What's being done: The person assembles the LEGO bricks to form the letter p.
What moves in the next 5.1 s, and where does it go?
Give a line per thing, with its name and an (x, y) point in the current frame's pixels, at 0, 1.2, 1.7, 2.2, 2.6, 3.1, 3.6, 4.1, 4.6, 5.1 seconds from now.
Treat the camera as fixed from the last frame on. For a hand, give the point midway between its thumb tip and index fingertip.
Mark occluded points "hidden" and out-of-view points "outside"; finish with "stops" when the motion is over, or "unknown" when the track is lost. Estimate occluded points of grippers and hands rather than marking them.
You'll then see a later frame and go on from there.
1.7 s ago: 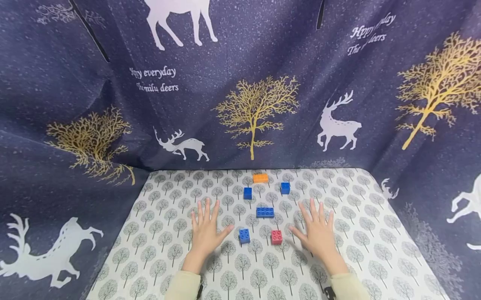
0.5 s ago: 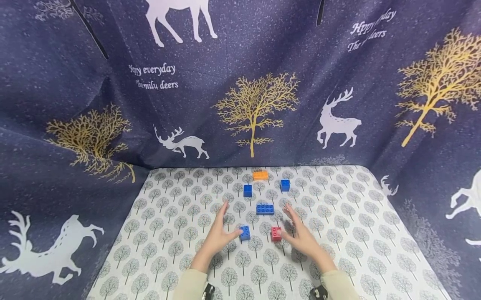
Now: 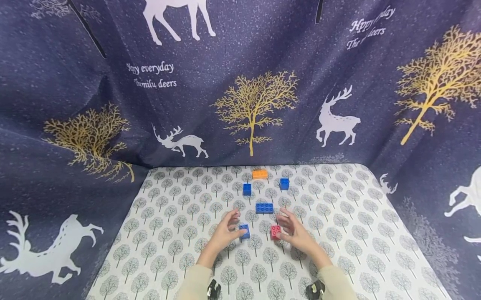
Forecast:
red square LEGO brick: (276, 232) (277, 231) (274, 230) (266, 230) (262, 232) (262, 232) (262, 233) (262, 235) stops
blue square LEGO brick: (244, 232) (244, 231) (244, 230) (244, 230) (242, 228) (244, 225) (251, 223) (259, 226) stops
left hand: (241, 220) (243, 232) (243, 232) (242, 232) (241, 231) (241, 226) (249, 225) (256, 226) stops
right hand: (278, 223) (277, 232) (275, 231) (268, 231) (264, 233) stops

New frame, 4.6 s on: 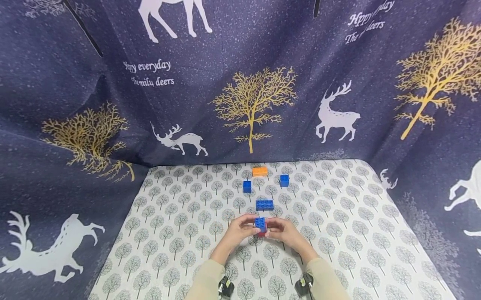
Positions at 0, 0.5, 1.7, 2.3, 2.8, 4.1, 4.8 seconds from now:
right hand: (264, 230) (264, 229) (261, 223) (264, 224) (264, 224) (263, 224) (266, 217)

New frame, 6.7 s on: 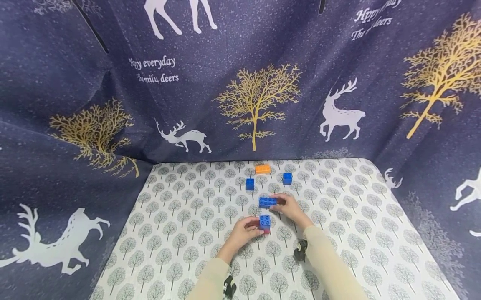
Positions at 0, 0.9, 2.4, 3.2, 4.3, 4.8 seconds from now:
long blue LEGO brick: (268, 202) (272, 203) (271, 217) stops
right hand: (269, 203) (275, 204) (272, 218) stops

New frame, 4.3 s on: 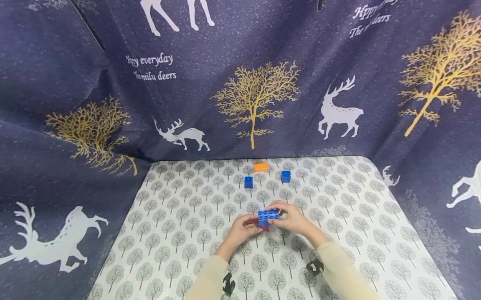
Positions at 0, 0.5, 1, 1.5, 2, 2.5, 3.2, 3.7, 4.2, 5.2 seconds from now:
blue square LEGO brick: (248, 182) (248, 182) (248, 182) (248, 182) (248, 182) (248, 182) (249, 183) (255, 180) (260, 181) (265, 210)
right hand: (267, 217) (266, 217) (266, 217) (269, 213) (265, 176) (253, 176) (249, 183) (255, 178) (263, 179) (267, 209)

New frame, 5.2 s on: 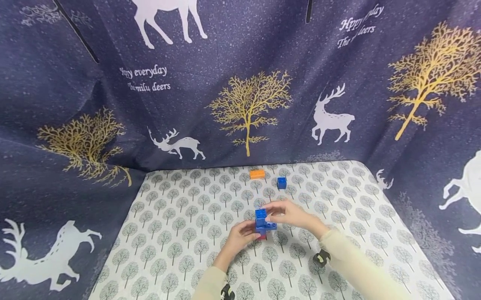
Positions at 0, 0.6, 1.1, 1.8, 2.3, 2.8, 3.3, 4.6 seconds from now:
blue square LEGO brick: (282, 182) (282, 182) (282, 182) (282, 182) (282, 182) (282, 183) (281, 183) (280, 195)
right hand: (263, 215) (261, 219) (260, 219) (261, 218) (275, 192) (284, 181) (283, 183) (282, 193)

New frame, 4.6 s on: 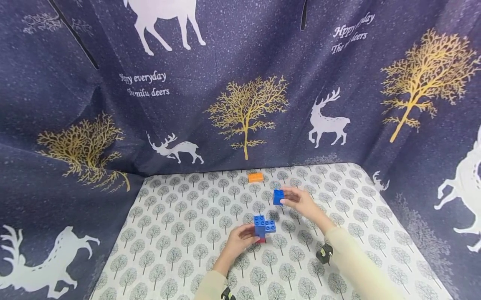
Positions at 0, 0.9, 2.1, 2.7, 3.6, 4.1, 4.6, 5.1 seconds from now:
blue square LEGO brick: (279, 197) (276, 219) stops
right hand: (280, 196) (277, 218) stops

